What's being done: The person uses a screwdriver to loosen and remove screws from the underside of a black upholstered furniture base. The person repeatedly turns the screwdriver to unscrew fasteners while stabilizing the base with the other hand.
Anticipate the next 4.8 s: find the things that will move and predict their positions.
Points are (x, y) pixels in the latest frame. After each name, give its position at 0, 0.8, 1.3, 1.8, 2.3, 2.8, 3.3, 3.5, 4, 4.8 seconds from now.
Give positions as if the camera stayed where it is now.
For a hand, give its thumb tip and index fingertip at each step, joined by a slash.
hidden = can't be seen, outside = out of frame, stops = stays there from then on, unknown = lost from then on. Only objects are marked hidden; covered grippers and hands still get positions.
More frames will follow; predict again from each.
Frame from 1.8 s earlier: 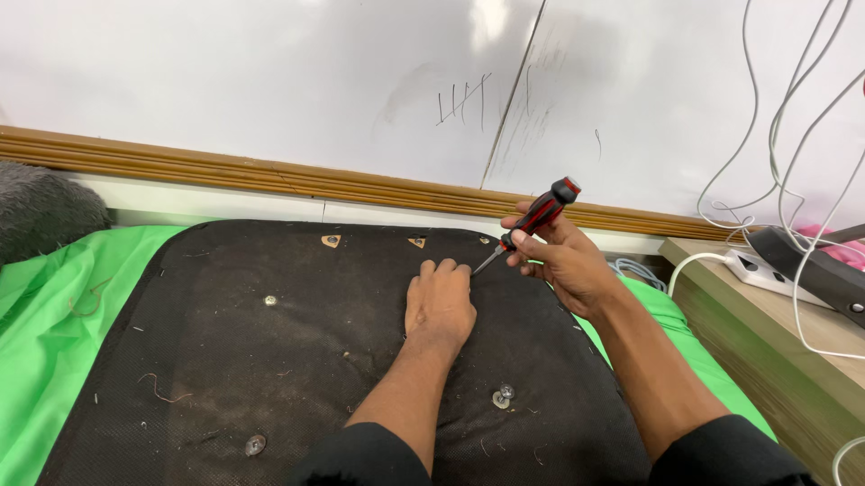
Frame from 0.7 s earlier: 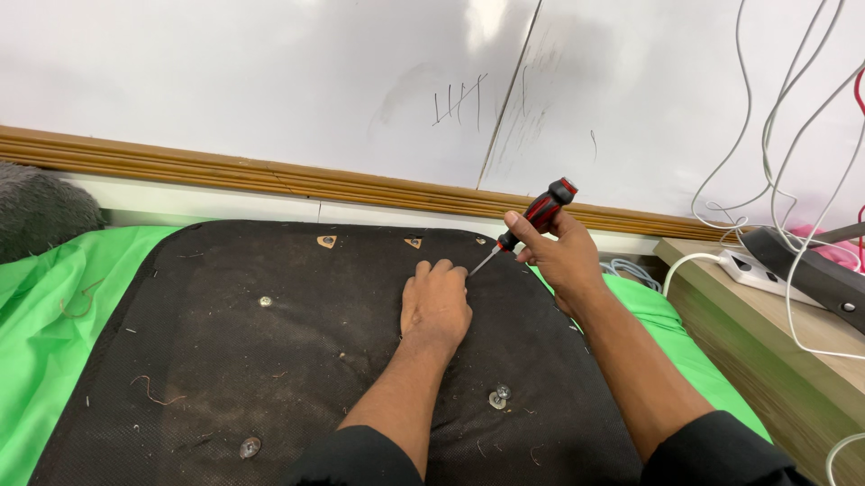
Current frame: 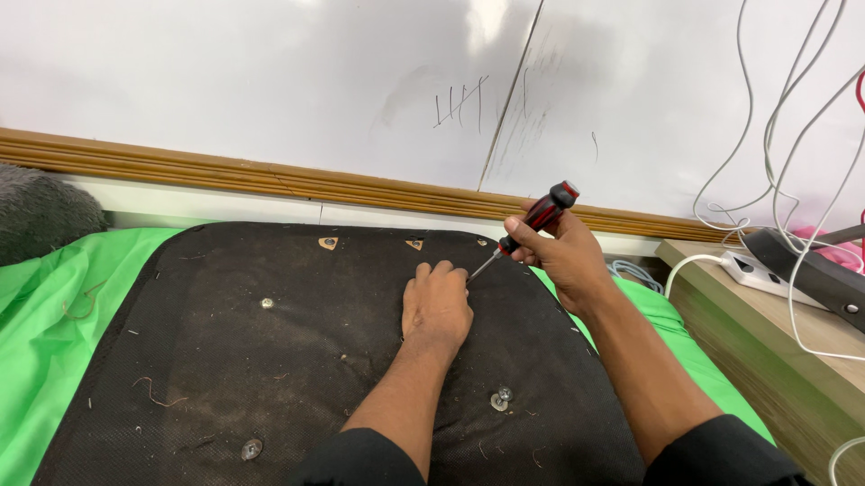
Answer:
red and black screwdriver: (526, 227) (527, 229) (530, 227) (535, 235) (523, 225) (534, 230) (521, 222) (521, 219) (530, 227) (536, 241)
left hand: (464, 295)/(461, 284) (465, 292)/(464, 279) (460, 292)/(468, 272) (470, 286)/(468, 286) (472, 284)/(467, 283) (465, 290)/(469, 280) (474, 278)/(468, 289) (470, 283)/(468, 281) stops
right hand: (510, 221)/(518, 211) (523, 234)/(524, 221) (521, 235)/(517, 212) (516, 240)/(508, 235) (495, 244)/(508, 242) (524, 247)/(524, 229) (506, 241)/(501, 226) (510, 241)/(497, 222) (510, 240)/(517, 236) (518, 249)/(516, 242)

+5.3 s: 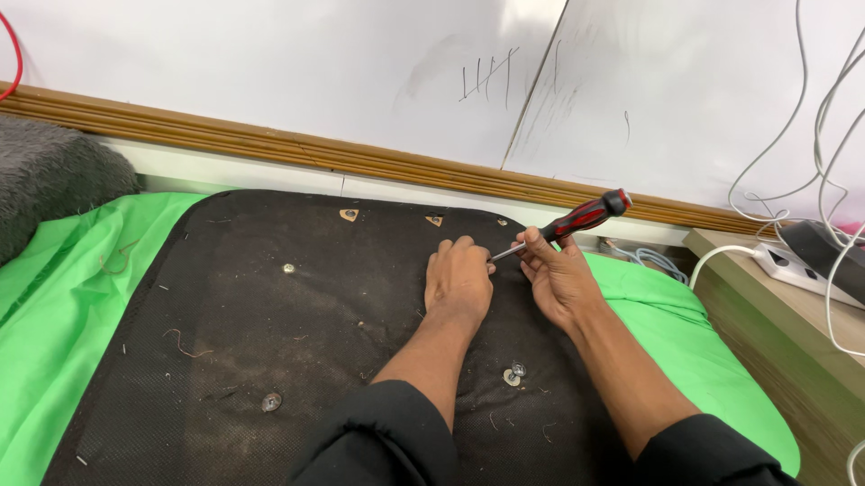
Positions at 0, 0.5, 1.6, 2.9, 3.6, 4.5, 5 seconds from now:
red and black screwdriver: (561, 227) (555, 218) (556, 220) (546, 208) (548, 213) (551, 216) (543, 205)
right hand: (532, 231)/(542, 228) (546, 231)/(545, 226) (526, 227)/(535, 227) (539, 211)/(545, 203) (544, 215)/(547, 201) (561, 208)/(569, 180) (552, 196)/(567, 157)

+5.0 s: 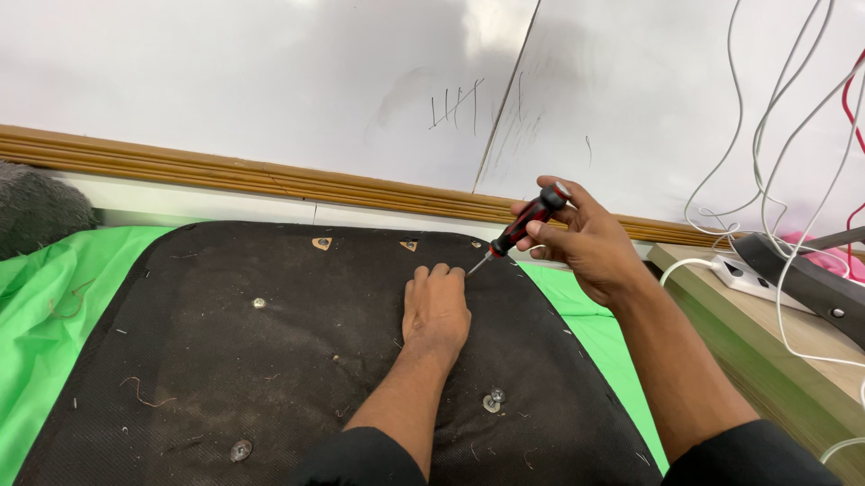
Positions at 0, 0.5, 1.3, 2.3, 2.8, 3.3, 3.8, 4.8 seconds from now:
left hand: (453, 303)/(457, 286) (453, 303)/(456, 289) (455, 301)/(459, 283) (464, 288)/(462, 287) (461, 288)/(462, 286) (454, 299)/(460, 288) stops
right hand: (526, 221)/(539, 181) (530, 219)/(536, 197) (519, 215)/(523, 214) (519, 215)/(524, 211) (519, 211)/(526, 216) (525, 215)/(536, 220) (538, 206)/(544, 202) (547, 212)/(547, 187)

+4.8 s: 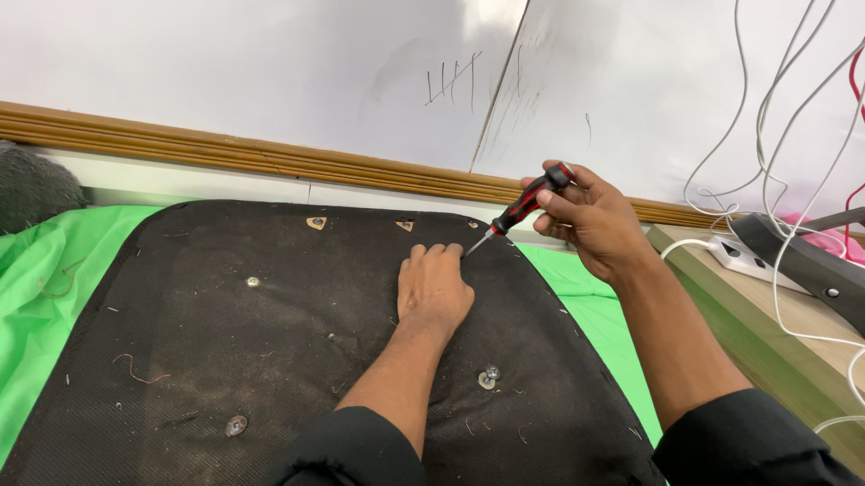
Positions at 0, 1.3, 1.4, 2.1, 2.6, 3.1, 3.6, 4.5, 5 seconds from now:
right hand: (544, 192)/(545, 166) (520, 187)/(525, 195) (525, 191)/(535, 171) (544, 195)/(552, 165) (537, 200)/(541, 168) (535, 190)/(541, 173) (531, 190)/(533, 185) (515, 200)/(524, 208) (514, 202)/(523, 203)

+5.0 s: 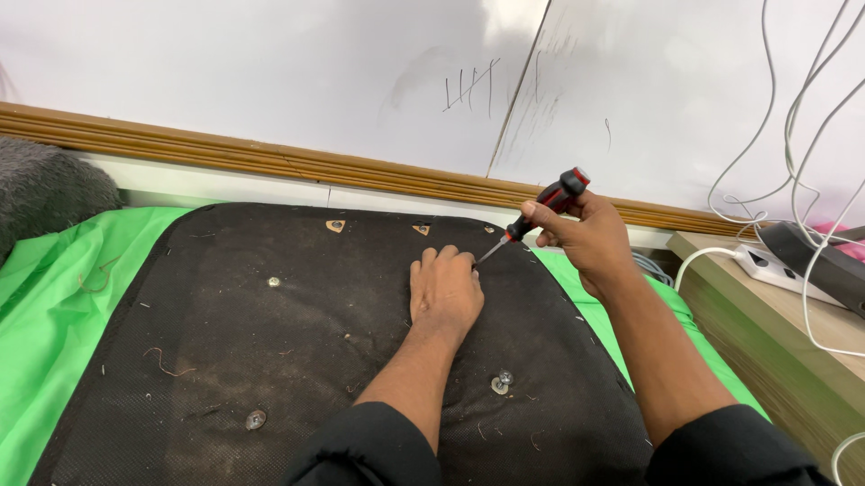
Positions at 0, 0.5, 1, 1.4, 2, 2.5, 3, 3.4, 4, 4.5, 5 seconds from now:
red and black screwdriver: (532, 216) (530, 215) (532, 214) (534, 215) (537, 218) (536, 221) (535, 218) (538, 219) (543, 221) (550, 227) (551, 238)
left hand: (474, 273)/(471, 272) (473, 273)/(469, 270) (470, 274)/(471, 262) (468, 277)/(471, 270) (469, 277)/(470, 269) (468, 275)/(470, 267) (475, 272)/(471, 272) (467, 289)/(466, 267) (481, 292)/(469, 263) (483, 291)/(475, 258) (468, 284)/(466, 275)
right hand: (528, 208)/(537, 209) (524, 212)/(534, 204) (536, 206)/(539, 187) (538, 204)/(547, 184) (550, 209)/(552, 189) (539, 205)/(549, 186) (533, 192)/(536, 204) (549, 204)/(552, 188) (553, 207)/(556, 198) (560, 213)/(563, 201) (576, 210)/(576, 222)

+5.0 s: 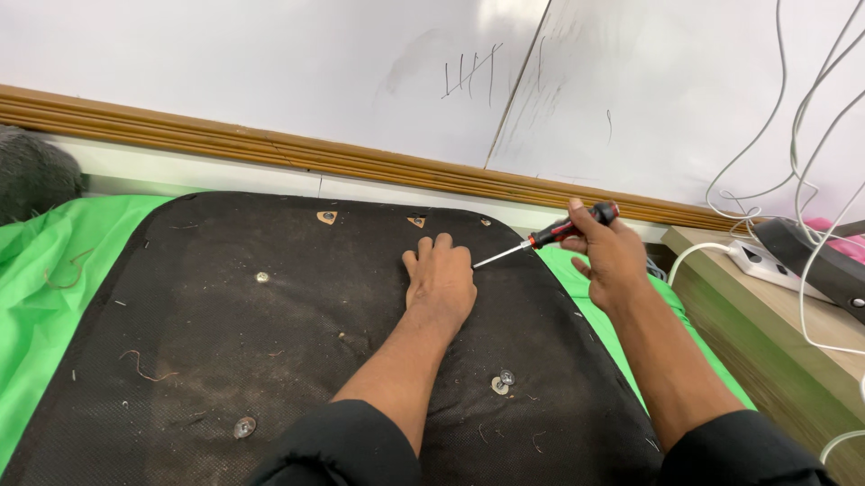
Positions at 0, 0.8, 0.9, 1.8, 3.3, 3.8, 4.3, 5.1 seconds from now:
red and black screwdriver: (549, 235) (544, 252) (543, 253) (549, 230) (581, 231) (538, 226) (538, 222) (532, 213)
small dark screw: hidden hidden hidden (466, 264) (499, 260) hidden hidden hidden
right hand: (576, 206)/(575, 219) (576, 226)/(570, 243) (577, 223)/(577, 235) (583, 195)/(573, 202) (621, 201)/(612, 215) (574, 197)/(565, 212) (566, 190)/(559, 203) (540, 187)/(543, 198)

